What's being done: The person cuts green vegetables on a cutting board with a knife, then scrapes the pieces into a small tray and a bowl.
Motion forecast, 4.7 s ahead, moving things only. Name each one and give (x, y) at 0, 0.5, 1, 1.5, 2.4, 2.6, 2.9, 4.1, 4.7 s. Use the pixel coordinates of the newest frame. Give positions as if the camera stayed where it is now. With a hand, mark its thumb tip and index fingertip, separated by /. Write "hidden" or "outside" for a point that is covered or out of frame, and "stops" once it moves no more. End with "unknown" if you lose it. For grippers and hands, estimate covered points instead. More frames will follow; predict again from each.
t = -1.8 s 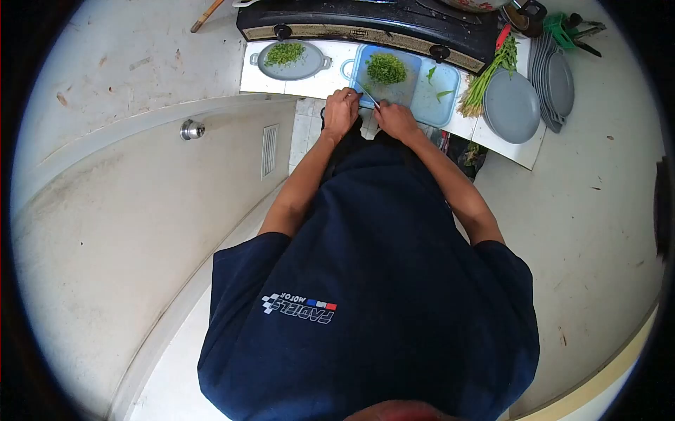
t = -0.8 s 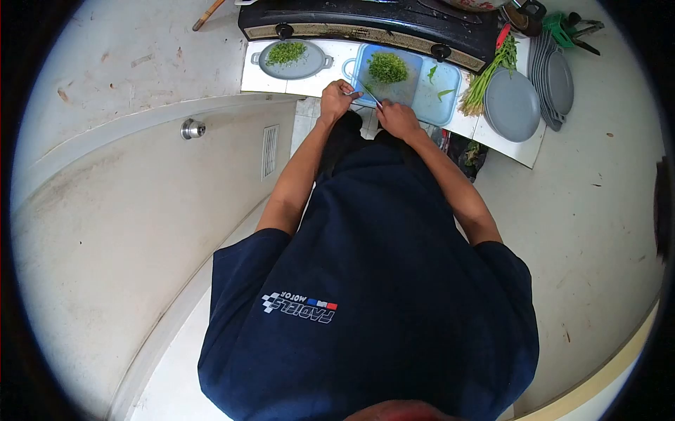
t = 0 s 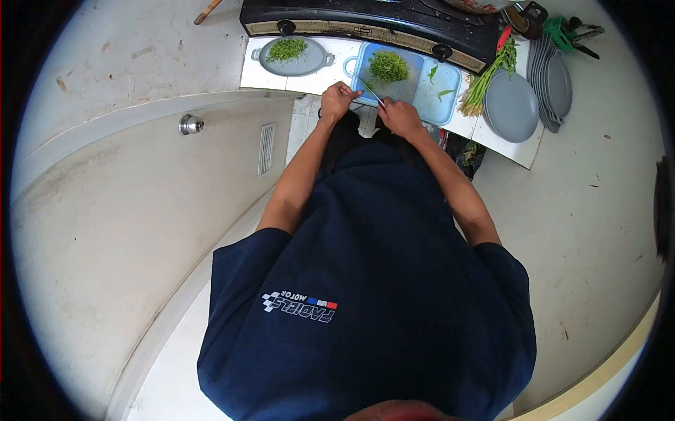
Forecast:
red-handled kitchen knife: (374, 96) (373, 99) (374, 103) (377, 99) (377, 99) (378, 100) (377, 102) (387, 87) (395, 93)
left hand: (362, 93)/(349, 96) (361, 96)/(349, 99) (361, 94)/(349, 100) (363, 93)/(347, 100) (362, 93)/(347, 102) (361, 93)/(348, 102) (361, 93)/(349, 103) (350, 96)/(352, 78) (362, 85)/(371, 70)
right hand: (380, 109)/(389, 108) (379, 113)/(388, 109) (381, 114)/(389, 110) (385, 111)/(391, 108) (384, 112)/(392, 109) (384, 112)/(391, 109) (381, 114)/(389, 110) (397, 101)/(405, 98) (405, 109)/(413, 104)

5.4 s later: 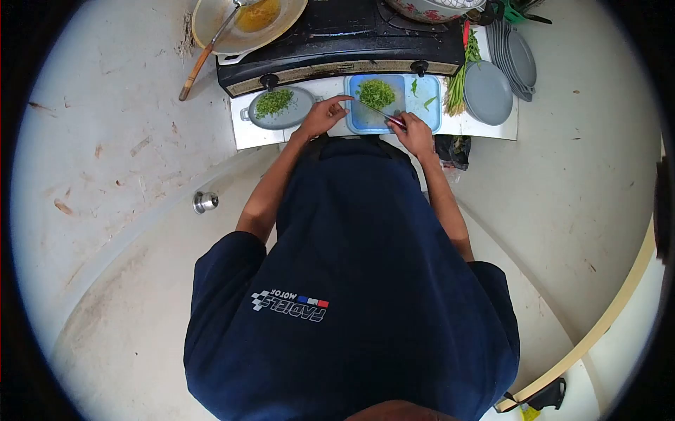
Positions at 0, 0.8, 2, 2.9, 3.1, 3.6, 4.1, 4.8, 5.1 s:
red-handled kitchen knife: (384, 115) (403, 138) (464, 159) (480, 94) (468, 86) (465, 84) (433, 99) (395, 92) (387, 104)
few loose green leaves: (421, 95) (421, 95) (431, 107) (456, 108) (448, 104) (446, 107) (426, 122) (392, 115) (361, 117)
left hand: (348, 114)/(353, 100) (373, 102)/(380, 94) (431, 111)/(434, 110) (456, 115)/(454, 110) (449, 110)/(447, 106) (446, 113)/(445, 108) (428, 130)/(427, 123) (392, 122)/(394, 119) (367, 120)/(367, 118)
right hand: (391, 124)/(400, 119) (406, 154)/(413, 157) (461, 171)/(462, 174) (467, 113)/(465, 112) (456, 108)/(454, 107) (455, 111)/(452, 109) (436, 128)/(430, 120) (399, 118)/(396, 115) (397, 120)/(401, 119)

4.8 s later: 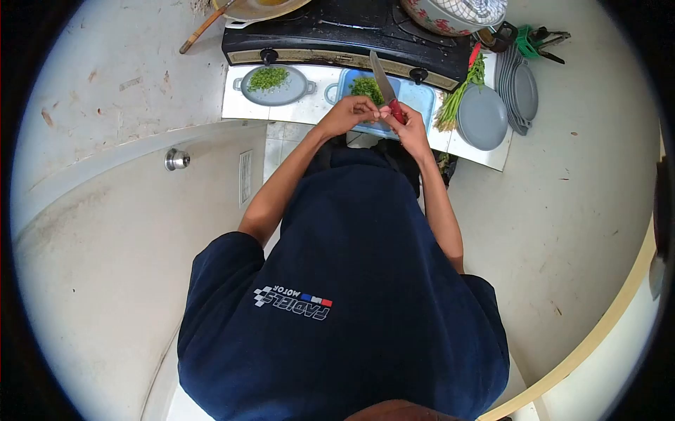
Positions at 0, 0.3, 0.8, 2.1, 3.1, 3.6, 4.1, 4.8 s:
red-handled kitchen knife: (386, 88) (376, 101) (368, 120) (363, 122) (362, 118) stops
few loose green leaves: (378, 112) (348, 110) (346, 105) (345, 110) (344, 112) (343, 110) (345, 108) hidden
left hand: (376, 117)/(378, 115) (352, 114)/(354, 111) (347, 110)/(348, 106) stops
right hand: (383, 115)/(382, 112) (381, 119)/(387, 119) (376, 135)/(381, 135) (370, 138)/(378, 138) (367, 134)/(375, 135) stops

